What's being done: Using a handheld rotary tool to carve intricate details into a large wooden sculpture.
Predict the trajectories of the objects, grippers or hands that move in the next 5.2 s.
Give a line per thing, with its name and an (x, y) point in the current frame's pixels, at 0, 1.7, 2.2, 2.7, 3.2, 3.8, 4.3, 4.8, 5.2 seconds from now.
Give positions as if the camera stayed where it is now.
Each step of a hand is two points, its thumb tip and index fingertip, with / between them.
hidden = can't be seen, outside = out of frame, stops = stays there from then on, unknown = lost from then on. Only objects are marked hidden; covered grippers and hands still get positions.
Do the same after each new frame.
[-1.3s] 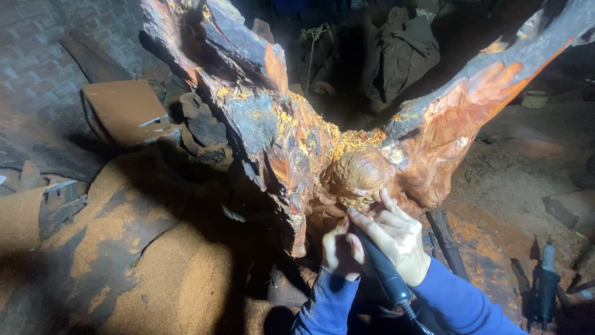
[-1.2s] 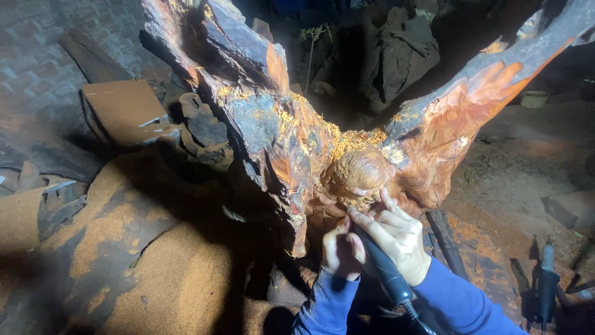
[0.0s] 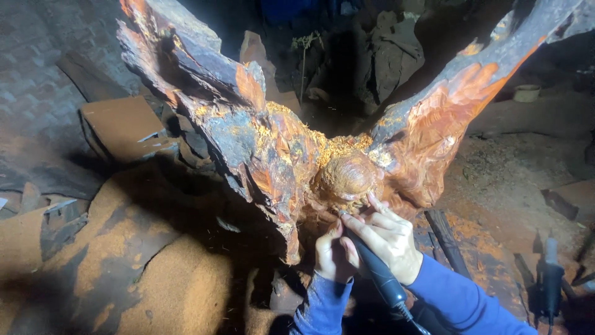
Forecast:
dark blue rotary carving tool: (377, 268) (501, 281) (476, 247) (448, 212) (439, 206) (438, 205) (443, 202) (436, 201) (460, 260)
left hand: (341, 225)/(358, 216) (437, 322)/(444, 325) (421, 243)/(429, 232) (412, 198)/(411, 183) (406, 194)/(404, 181) (407, 194)/(405, 181) (409, 192)/(405, 180) (410, 185)/(401, 182) (421, 231)/(423, 216)
right hand: (345, 238)/(345, 218) (488, 271)/(484, 250) (455, 236)/(452, 212) (437, 209)/(417, 190) (424, 202)/(407, 188) (420, 200)/(405, 188) (428, 196)/(409, 183) (420, 198)/(400, 187) (442, 262)/(428, 233)

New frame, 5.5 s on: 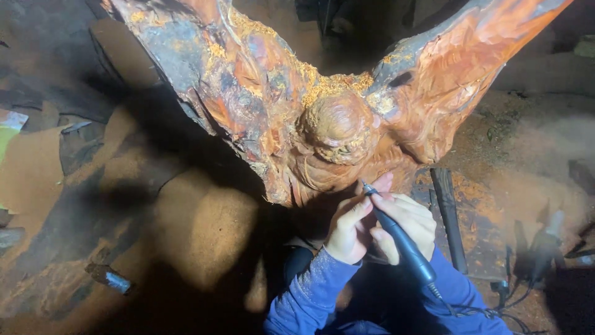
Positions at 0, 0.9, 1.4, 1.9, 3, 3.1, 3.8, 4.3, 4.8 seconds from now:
dark blue rotary carving tool: (400, 236) (345, 220) (347, 221) (342, 217) (347, 223) (349, 225) (374, 248) (394, 254) (426, 227)
left hand: (375, 189)/(385, 185) (332, 172)/(342, 176) (327, 182)/(341, 176) (324, 179)/(335, 174) (329, 183)/(343, 177) (331, 184)/(347, 179) (351, 214)/(373, 210) (367, 219)/(389, 195) (378, 196)/(397, 166)
right hand: (367, 232)/(371, 203) (326, 202)/(326, 180) (325, 203)/(330, 183) (321, 198)/(326, 180) (327, 202)/(332, 184) (329, 205)/(334, 185) (355, 237)/(356, 211) (372, 241)/(373, 215) (385, 205)/(386, 185)

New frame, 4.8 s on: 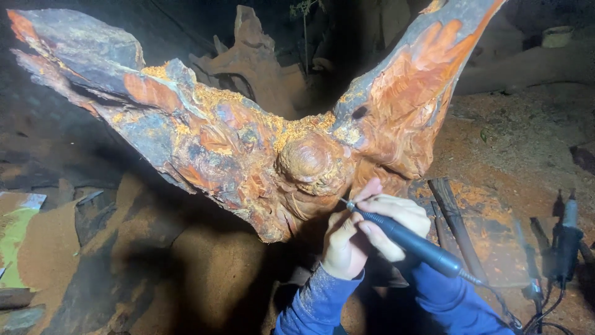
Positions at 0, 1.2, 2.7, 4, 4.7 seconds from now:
dark blue rotary carving tool: (405, 239) (345, 234) (334, 232) (348, 231) (356, 230)
left hand: (356, 216)/(372, 185) (302, 198)/(332, 175) (301, 194)/(338, 174) (311, 199)/(341, 175) (315, 197)/(339, 174)
right hand: (362, 224)/(361, 205) (306, 211)/(307, 191) (294, 208)/(295, 190) (310, 212)/(309, 192) (319, 210)/(318, 190)

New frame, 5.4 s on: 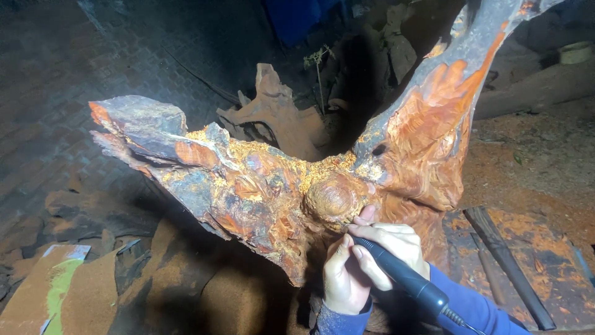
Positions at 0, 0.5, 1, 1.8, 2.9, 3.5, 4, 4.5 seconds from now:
dark blue rotary carving tool: (397, 270) (397, 270) (401, 262) (407, 260) (408, 261) (412, 267) (421, 253) (418, 254)
left hand: (345, 236)/(368, 212) (349, 240)/(368, 214) (353, 235)/(367, 231) (354, 235)/(369, 213) (356, 234)/(369, 211) (368, 229)/(378, 208) (369, 223)/(377, 210) (370, 219)/(379, 218)
right hand: (356, 248)/(351, 230) (359, 252)/(353, 233) (365, 248)/(359, 230) (367, 246)/(359, 229) (368, 245)/(362, 226) (379, 247)/(380, 220) (377, 238)/(371, 218) (377, 237)/(371, 219)

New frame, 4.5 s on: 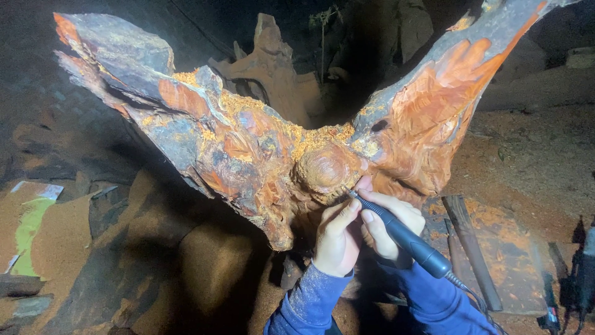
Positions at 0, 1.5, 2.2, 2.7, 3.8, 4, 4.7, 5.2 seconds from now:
dark blue rotary carving tool: (401, 234) (423, 214) (413, 211) (418, 202) (424, 193) (423, 188) (428, 176) (421, 170)
left hand: (360, 194)/(369, 194) (370, 199)/(368, 171) (358, 191)/(364, 167) (367, 189)/(366, 167) (366, 184)/(372, 163) (367, 181)/(370, 162) (375, 169)/(385, 170) (373, 176)/(381, 179)
right hand: (363, 212)/(360, 194) (378, 201)/(375, 188) (371, 194)/(365, 182) (378, 185)/(369, 177) (378, 181)/(370, 173) (379, 180)/(369, 171) (382, 175)/(368, 165) (384, 172)/(367, 162)

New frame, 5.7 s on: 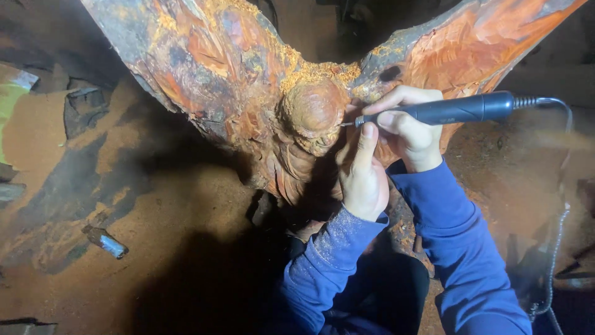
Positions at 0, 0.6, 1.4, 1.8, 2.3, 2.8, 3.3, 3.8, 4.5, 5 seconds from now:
dark blue rotary carving tool: (435, 113) (432, 113) (428, 118) (425, 221) (387, 276) (338, 251) (330, 239) (296, 201) (289, 197) (291, 196)
left hand: (368, 117)/(380, 117) (362, 122)/(372, 109) (368, 115)/(380, 120) (400, 183)/(405, 172) (367, 230)/(389, 226) (325, 209)/(343, 206) (321, 199)/(338, 205) (288, 172)/(311, 177) (280, 167)/(302, 175) (281, 164)/(302, 172)
right hand: (382, 119)/(367, 106) (373, 115)/(361, 104) (380, 120)/(364, 109) (415, 243)/(432, 177) (359, 280)/(376, 247) (312, 258)/(327, 225) (347, 251)/(326, 220) (295, 222)/(313, 182) (287, 212)/(307, 175) (289, 211)/(309, 175)

